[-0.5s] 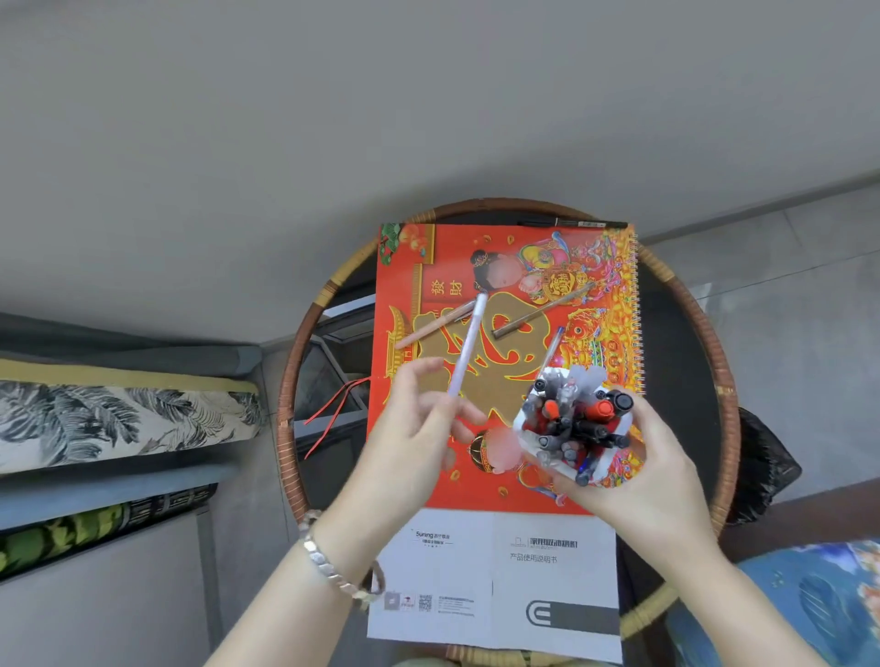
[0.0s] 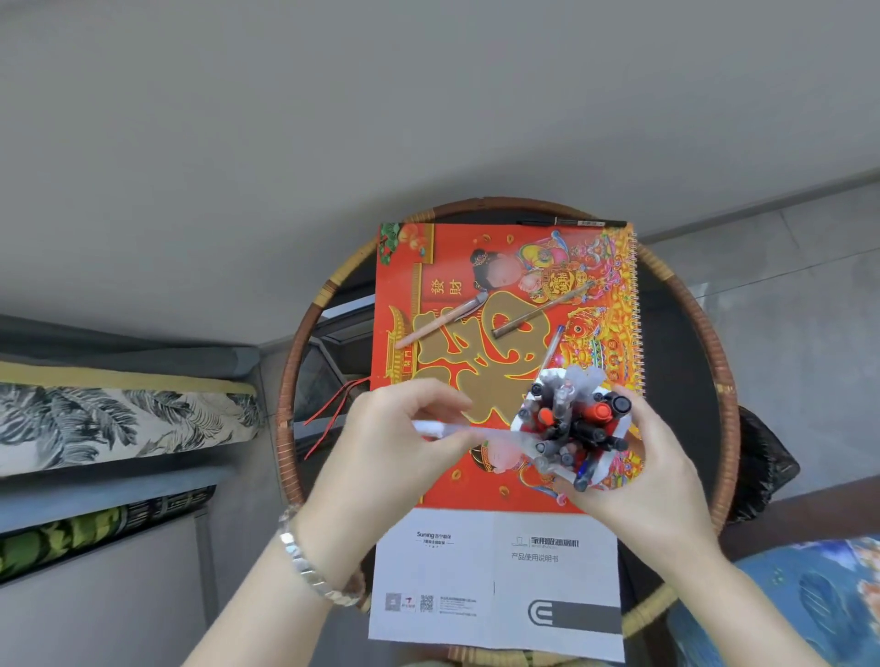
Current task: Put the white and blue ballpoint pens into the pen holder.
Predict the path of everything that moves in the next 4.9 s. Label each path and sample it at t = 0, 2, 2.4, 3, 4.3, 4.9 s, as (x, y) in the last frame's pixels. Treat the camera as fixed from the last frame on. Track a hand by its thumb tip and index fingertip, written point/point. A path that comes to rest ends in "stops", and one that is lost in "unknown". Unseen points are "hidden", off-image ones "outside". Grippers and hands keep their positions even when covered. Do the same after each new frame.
white pen holder with pens: (573, 428) (436, 378) (448, 394) (481, 422) (479, 440) (462, 418)
white ballpoint pen: (474, 433) (406, 416) (418, 431) (446, 460) (444, 456) (431, 449)
blue ballpoint pen: (551, 352) (502, 333) (644, 277) (618, 346) (666, 365) (514, 375)
brown pen: (540, 312) hidden (584, 348) (568, 377) (514, 401) hidden
left hand: (487, 422)/(488, 410) (474, 419)/(438, 354) (494, 441)/(429, 340) (526, 479)/(470, 369) (520, 480)/(468, 367) (514, 468)/(460, 365)
right hand: (543, 491)/(588, 389) (522, 343)/(528, 327) (584, 312)/(642, 231) (578, 370)/(601, 322) (669, 339)/(715, 281) (511, 376)/(548, 305)

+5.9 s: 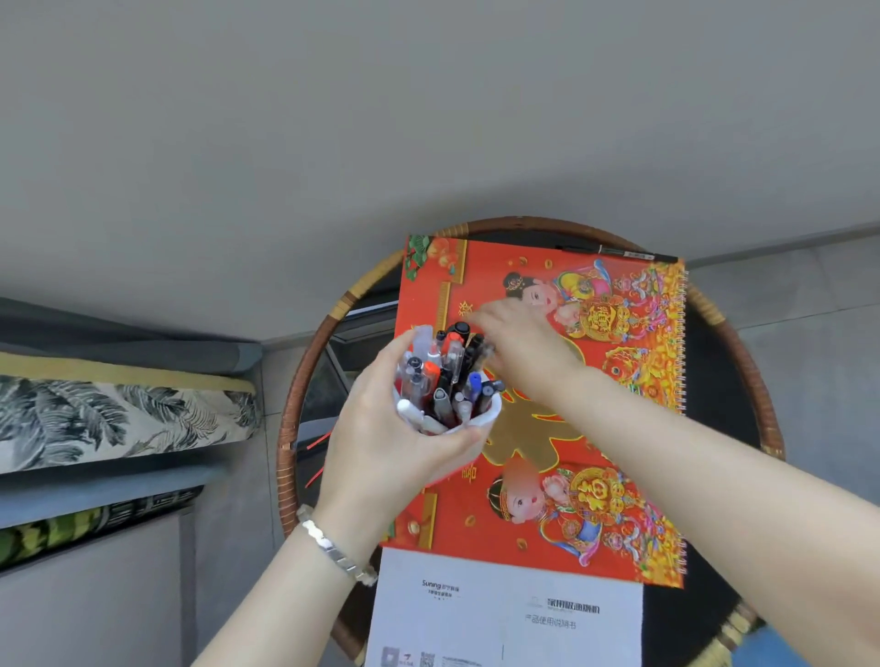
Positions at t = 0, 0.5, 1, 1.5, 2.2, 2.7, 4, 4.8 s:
white pen holder with pens: (447, 385) (504, 340) (525, 358) (577, 480) (562, 541) (519, 506) (568, 536) (563, 404)
white ballpoint pen: (415, 414) (476, 368) (495, 383) (528, 515) (511, 594) (461, 511) (512, 574) (515, 424)
blue ballpoint pen: (473, 386) (529, 341) (552, 359) (606, 497) (604, 574) (534, 491) (602, 560) (584, 431)
pink pen with gray tip: (557, 275) (595, 240) (620, 235) outside (737, 558) (744, 494) (704, 619) hidden
black pen: (619, 252) (652, 278) (711, 325) (846, 432) (636, 546) (551, 446) hidden hidden
left hand: (493, 434)/(463, 355) (541, 383)/(514, 290) (574, 404)/(514, 299) (649, 569)/(577, 398) (620, 620)/(571, 474) (554, 544)/(499, 415) (615, 627)/(567, 460) (583, 462)/(529, 352)
right hand: (488, 345)/(465, 312) (623, 250)/(604, 232) (620, 258)/(627, 254) (738, 434)/outside (644, 535)/(640, 533) (694, 476)/(659, 485) (677, 552)/(683, 530) (610, 479)/(593, 424)

